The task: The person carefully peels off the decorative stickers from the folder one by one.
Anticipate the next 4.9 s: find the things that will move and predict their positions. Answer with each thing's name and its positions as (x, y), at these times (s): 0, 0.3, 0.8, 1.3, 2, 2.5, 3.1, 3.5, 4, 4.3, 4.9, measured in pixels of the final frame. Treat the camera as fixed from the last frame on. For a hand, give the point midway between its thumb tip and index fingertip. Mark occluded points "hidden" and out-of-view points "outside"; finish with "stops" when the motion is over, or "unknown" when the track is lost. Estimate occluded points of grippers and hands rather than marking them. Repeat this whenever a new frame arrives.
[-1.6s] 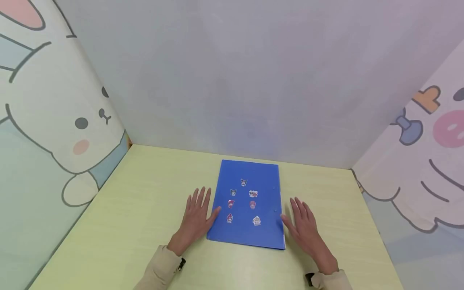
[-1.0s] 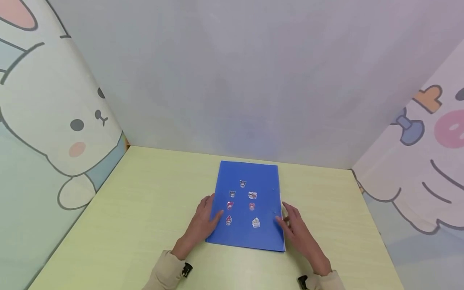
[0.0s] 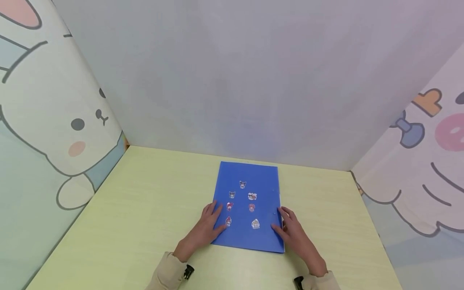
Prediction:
right hand: (277, 219) (275, 220) (271, 221) (259, 226) stops

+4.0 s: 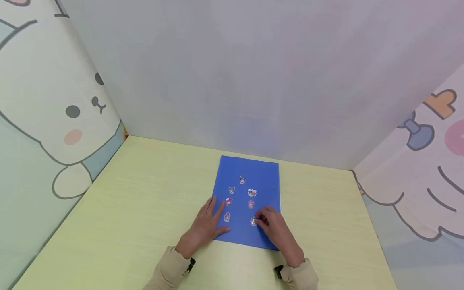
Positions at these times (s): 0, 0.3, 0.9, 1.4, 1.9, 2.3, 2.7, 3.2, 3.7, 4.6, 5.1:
white cartoon sticker: (253, 222) (254, 221) (253, 221) (253, 221) (254, 221) (253, 222) (253, 222) (255, 223) (265, 219) (292, 223) (296, 226)
right hand: (256, 224) (256, 222) (256, 223) (255, 222) (256, 223) (255, 223) (254, 223) (257, 226) (269, 220) (295, 225) (297, 226)

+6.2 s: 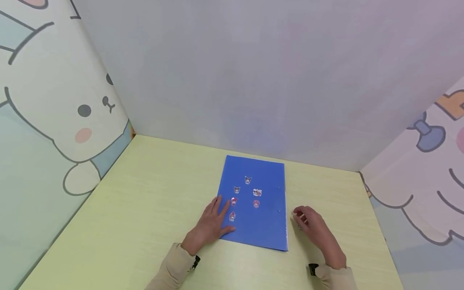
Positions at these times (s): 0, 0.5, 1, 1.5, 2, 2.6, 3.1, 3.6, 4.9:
right hand: (296, 218) (285, 212) (272, 209) (265, 207) (261, 209) (256, 207) stops

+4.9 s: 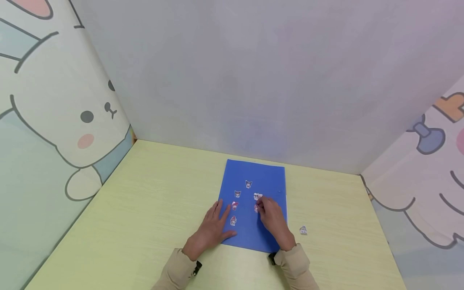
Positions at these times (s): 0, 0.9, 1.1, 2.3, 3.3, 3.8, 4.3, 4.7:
pink cartoon sticker: (257, 209) (257, 210) (257, 210) (261, 208) (283, 206) (294, 207) (300, 212) (302, 215)
right hand: (257, 209) (258, 214) (259, 214) (264, 210) (287, 207) (298, 208) (304, 214) (305, 218)

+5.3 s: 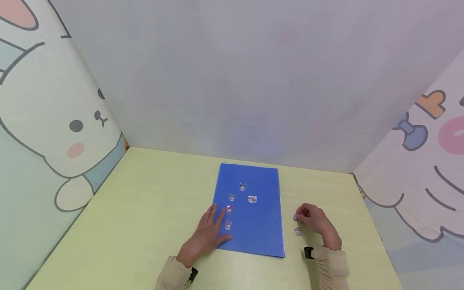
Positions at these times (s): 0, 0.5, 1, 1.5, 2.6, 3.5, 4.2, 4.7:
right hand: (300, 219) (299, 218) (288, 212) (276, 206) (261, 205) (255, 202) stops

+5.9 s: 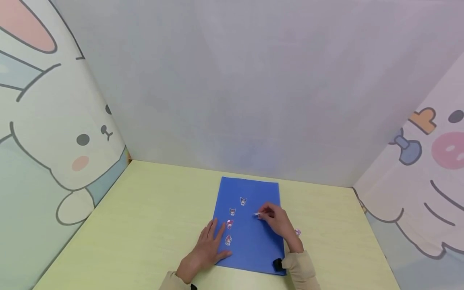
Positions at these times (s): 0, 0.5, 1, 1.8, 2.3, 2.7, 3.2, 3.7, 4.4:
squarish white and red cartoon sticker: (258, 214) (266, 213) (280, 210) (293, 214) (296, 217) (296, 217) (295, 218) (296, 218) hidden
right hand: (261, 217) (269, 216) (284, 213) (297, 216) (300, 219) (301, 219) (302, 221) (298, 223) (282, 224)

